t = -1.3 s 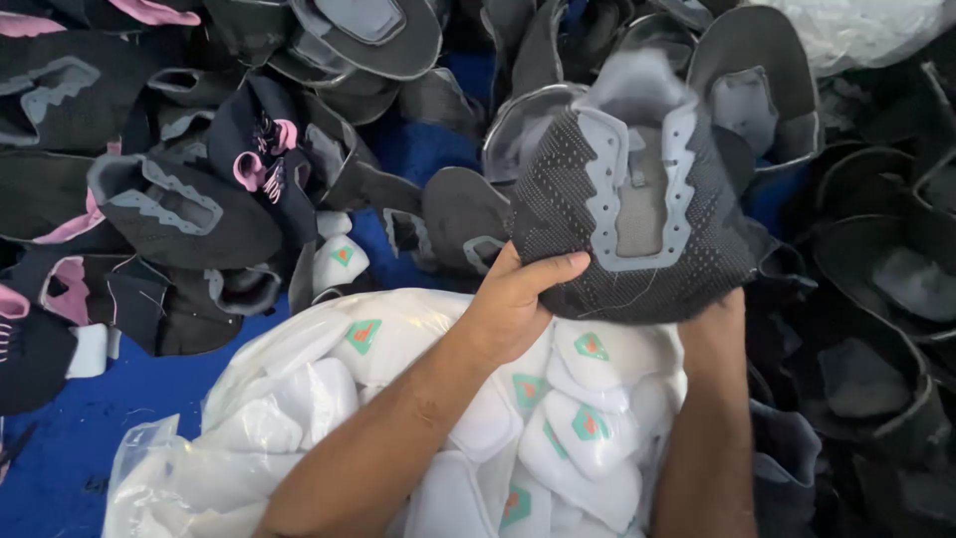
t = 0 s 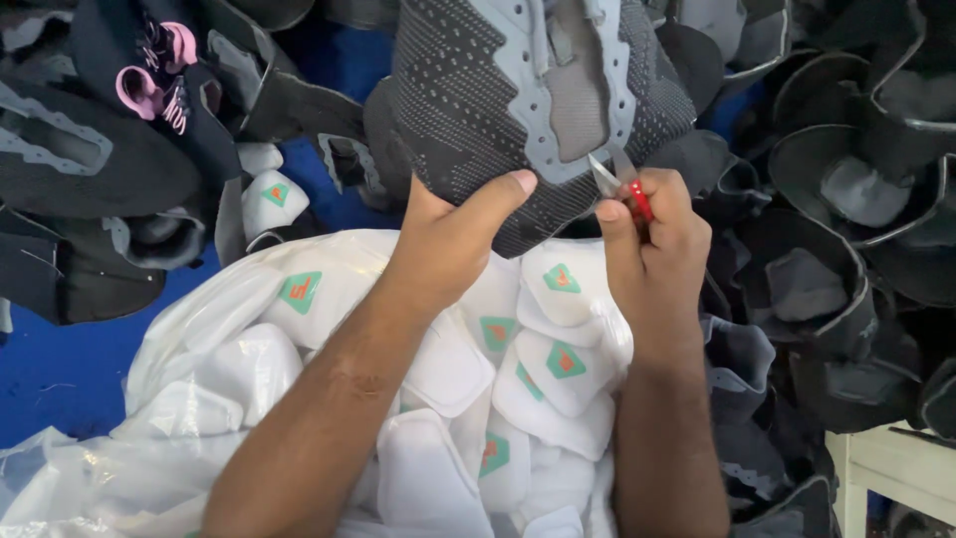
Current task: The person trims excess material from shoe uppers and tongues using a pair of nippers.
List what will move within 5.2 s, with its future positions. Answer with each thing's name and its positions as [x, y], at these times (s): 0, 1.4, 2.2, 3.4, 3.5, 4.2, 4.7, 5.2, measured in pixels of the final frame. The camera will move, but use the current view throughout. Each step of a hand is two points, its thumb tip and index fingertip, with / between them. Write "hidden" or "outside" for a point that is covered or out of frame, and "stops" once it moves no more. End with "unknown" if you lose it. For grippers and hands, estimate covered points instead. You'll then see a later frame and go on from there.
red-handled thread nippers: [627, 187] [683, 207] [668, 161] [695, 175] [653, 174] [649, 190] [671, 182] [653, 192]
black knit shoe upper with grey eyelet trim: [545, 97] [562, 112] [525, 111] [519, 156] [532, 164] [554, 178] [536, 165] [538, 172]
left hand: [524, 182]/[521, 134] [519, 189]/[513, 132] [516, 197]/[513, 152] [458, 114]/[521, 102] [474, 126]/[517, 107] [506, 147]/[544, 134] [476, 126]/[520, 114] [474, 128]/[518, 117]
right hand: [602, 193]/[626, 194] [718, 217]/[648, 242] [645, 182]/[644, 201] [730, 195]/[685, 201] [654, 196]/[643, 204] [617, 203]/[643, 215] [667, 193]/[667, 205] [621, 203]/[643, 201]

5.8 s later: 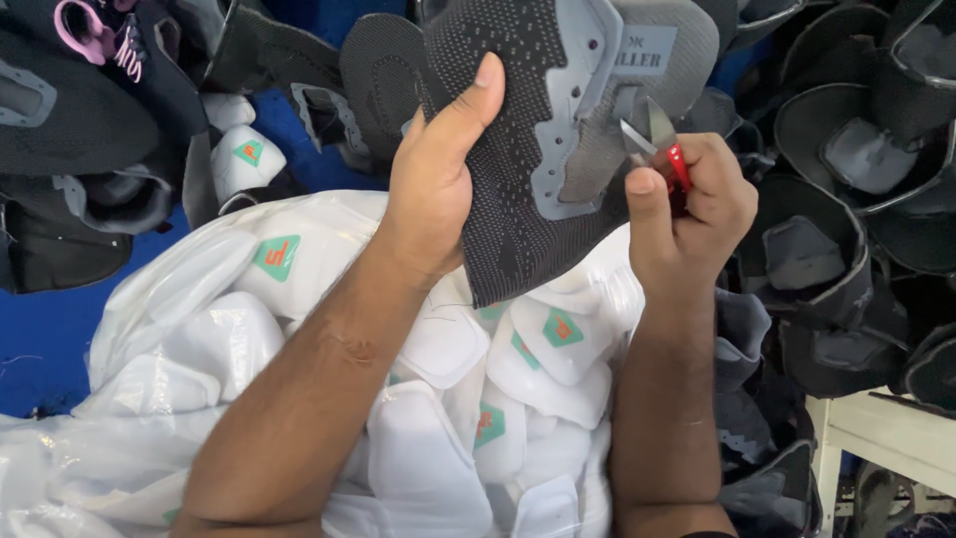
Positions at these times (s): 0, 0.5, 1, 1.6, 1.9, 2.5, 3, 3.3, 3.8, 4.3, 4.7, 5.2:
red-handled thread nippers: [665, 151] [669, 152] [718, 139] [717, 152] [700, 153] [651, 145] [649, 143] [653, 135] [684, 201] [754, 184] [721, 162] [768, 150]
black knit shoe upper with grey eyelet trim: [553, 126] [555, 126] [555, 121] [549, 113] [545, 112] [557, 116] [564, 111] [563, 113] [596, 58] [571, 74] [568, 85] [588, 118]
left hand: [485, 69]/[539, 58] [487, 71]/[537, 59] [488, 79]/[530, 54] [478, 65]/[523, 52] [478, 76]/[513, 47] [497, 98]/[532, 75] [503, 98]/[537, 78] [501, 92]/[543, 78] [553, 117]/[552, 80] [511, 71]/[553, 55] [502, 65]/[568, 49] [540, 96]/[583, 78]
right hand: [630, 167]/[652, 177] [634, 165]/[658, 178] [731, 168]/[698, 174] [714, 169]/[704, 193] [685, 161]/[691, 182] [620, 155]/[639, 182] [613, 150]/[637, 171] [638, 157]/[638, 183] [647, 146]/[665, 136] [683, 162]/[688, 162] [676, 132]/[688, 118] [713, 143]/[708, 142]

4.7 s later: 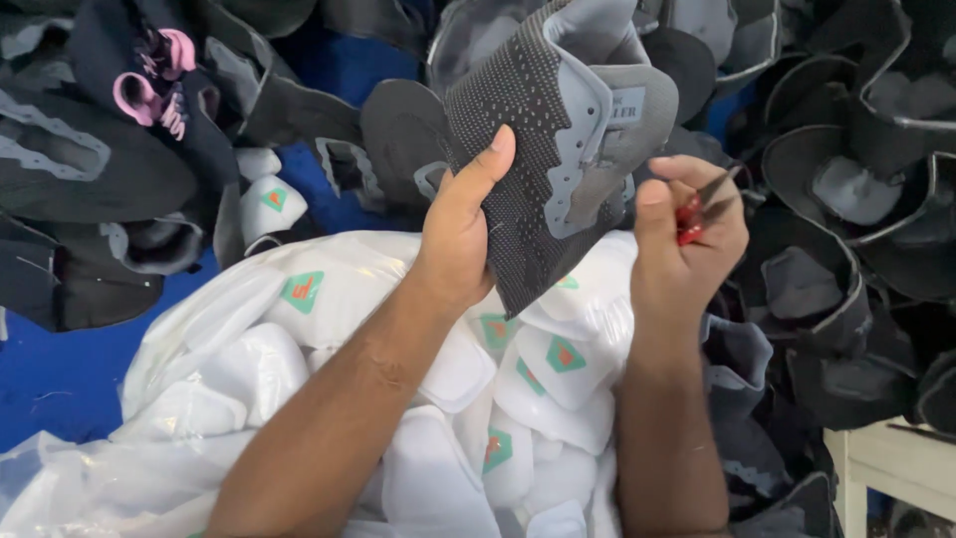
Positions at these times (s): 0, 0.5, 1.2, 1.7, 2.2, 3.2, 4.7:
red-handled thread nippers: [699, 209] [738, 199] [740, 193] [730, 189] [724, 194] hidden [783, 201]
black knit shoe upper with grey eyelet trim: [556, 149] [576, 175] [573, 168] [576, 171] [584, 173] [560, 187] [561, 192]
left hand: [498, 136]/[554, 120] [532, 159]/[569, 142] [502, 164]/[559, 141] [508, 150]/[562, 146] [499, 129]/[583, 135] [453, 108]/[541, 110] [465, 114]/[538, 118]
right hand: [656, 184]/[667, 172] [688, 194]/[685, 192] [693, 187]/[701, 178] [682, 182]/[706, 194] [654, 180]/[697, 172] [787, 203]/[691, 200] [862, 210]/[740, 223]

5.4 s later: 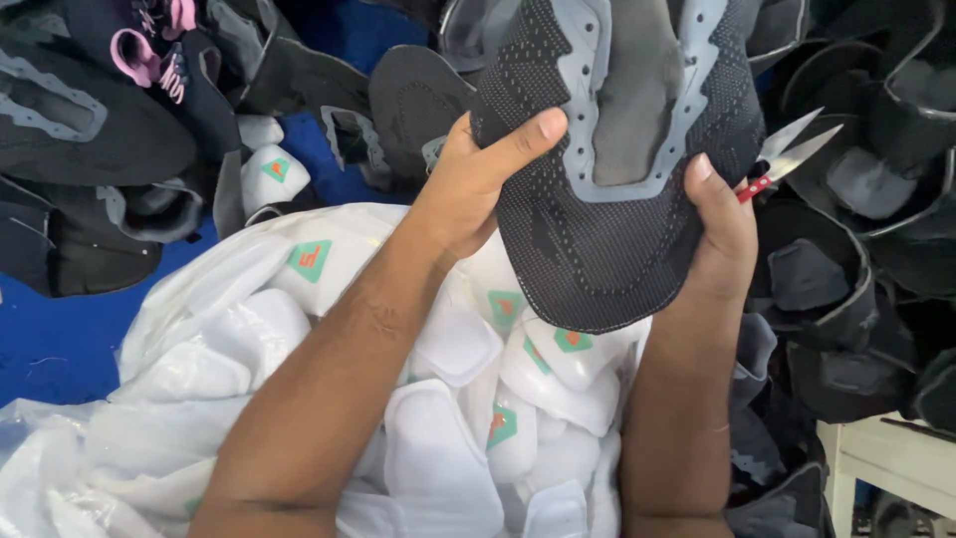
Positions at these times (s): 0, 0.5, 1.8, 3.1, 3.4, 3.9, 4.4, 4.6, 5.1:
red-handled thread nippers: [766, 170] [866, 236] [738, 154] [599, 149] [625, 154] [594, 174] [707, 149] [766, 136] [727, 149]
black knit shoe upper with grey eyelet trim: [620, 142] [725, 134] hidden hidden hidden hidden hidden hidden hidden
black shoe upper with grey lining: [478, 27] [478, 27] [532, 95] [540, 110] [515, 101] [543, 103] [537, 109] [526, 98] [496, 85]
left hand: [548, 117]/[568, 93] [591, 166]/[534, 86] [533, 92]/[539, 73] [501, 77]/[523, 78] [477, 72]/[506, 64] [512, 86]/[534, 74] [497, 80]/[524, 73] [487, 77]/[506, 59] [436, 65]/[443, 31]
right hand: [696, 163]/[678, 102] [758, 186]/[802, 125] [706, 137]/[695, 144] [583, 163]/[604, 171] [622, 155]/[626, 173] [564, 186]/[595, 179] [646, 156]/[626, 180] [774, 162]/[709, 136] [689, 124]/[687, 147]

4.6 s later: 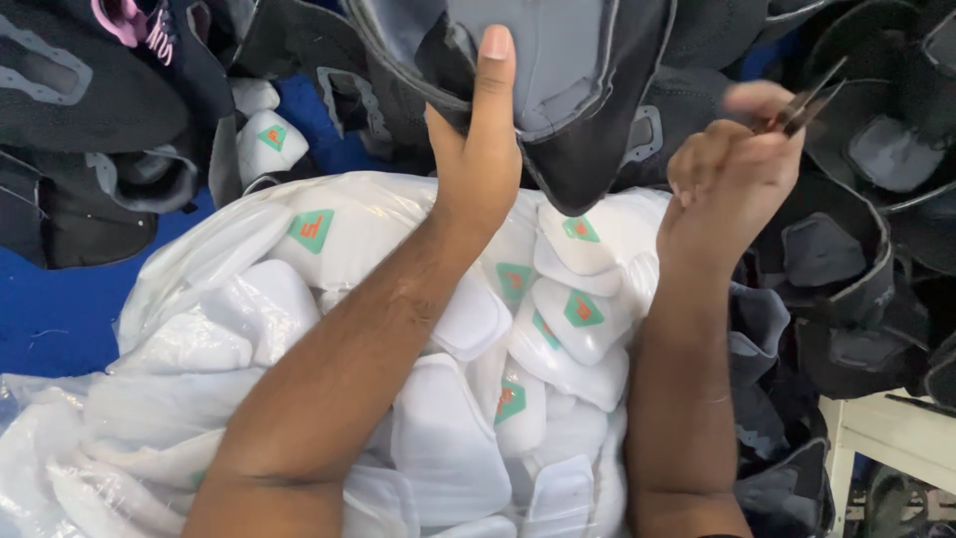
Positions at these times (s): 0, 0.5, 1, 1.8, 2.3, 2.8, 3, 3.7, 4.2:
red-handled thread nippers: [789, 117] [742, 132] [662, 136] [629, 131] [700, 139] [629, 185] [638, 197] [652, 124] [668, 149]
black shoe upper with grey lining: [541, 72] [508, 58] [559, 76] [517, 67] [528, 71] [538, 80] [553, 85] [539, 82] [540, 80]
left hand: [496, 51]/[516, 32] [443, 37]/[450, 1] [551, 87]/[549, 58] [466, 45]/[485, 25] [478, 40]/[503, 39] [475, 38]/[507, 43] [508, 51]/[531, 63] [477, 32]/[504, 27] [470, 28]/[500, 43]
right hand: [798, 144]/[727, 118] [703, 106]/[700, 130] [621, 124]/[628, 139] [613, 131]/[630, 149] [664, 123]/[675, 138] [587, 185]/[601, 183] [592, 209]/[603, 205] [625, 131]/[656, 140] [601, 131]/[667, 128]

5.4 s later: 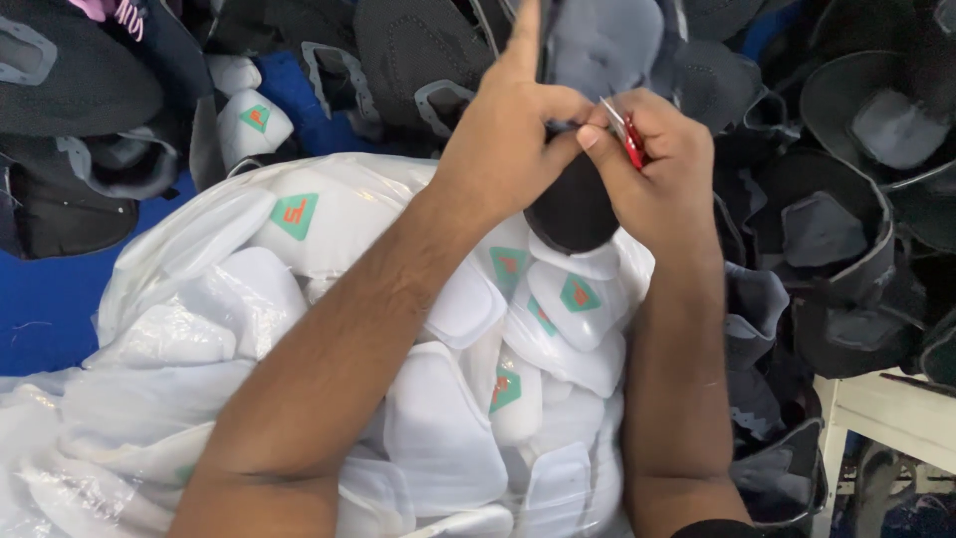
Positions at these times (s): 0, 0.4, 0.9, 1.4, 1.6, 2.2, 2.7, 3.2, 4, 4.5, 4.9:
red-handled thread nippers: [627, 134] [657, 128] [765, 58] [820, 111] [808, 100] [816, 111] [657, 87] [658, 90] [637, 103] [628, 101] [645, 85]
black shoe upper with grey lining: [595, 90] [609, 106] [602, 113] [662, 79] [661, 77] [569, 69] [583, 67] [587, 71] [580, 71] [580, 68] [589, 70]
left hand: [589, 135]/[599, 104] [583, 101]/[569, 101] [559, 73]/[552, 74] [555, 92]/[557, 50] [578, 130]/[588, 30] [542, 6]/[545, 63] [567, 23]/[571, 45] [567, 34]/[571, 61] [559, 19]/[554, 67] [559, 16]/[550, 77] [582, 22]/[575, 67]
right hand: [587, 131]/[599, 136] [680, 120]/[671, 159] [742, 86]/[726, 134] [738, 86]/[777, 105] [744, 90]/[764, 110] [782, 88]/[753, 63] [633, 92]/[658, 114] [628, 91]/[658, 129] [607, 107]/[647, 138] [601, 109]/[637, 128] [639, 103]/[640, 133]

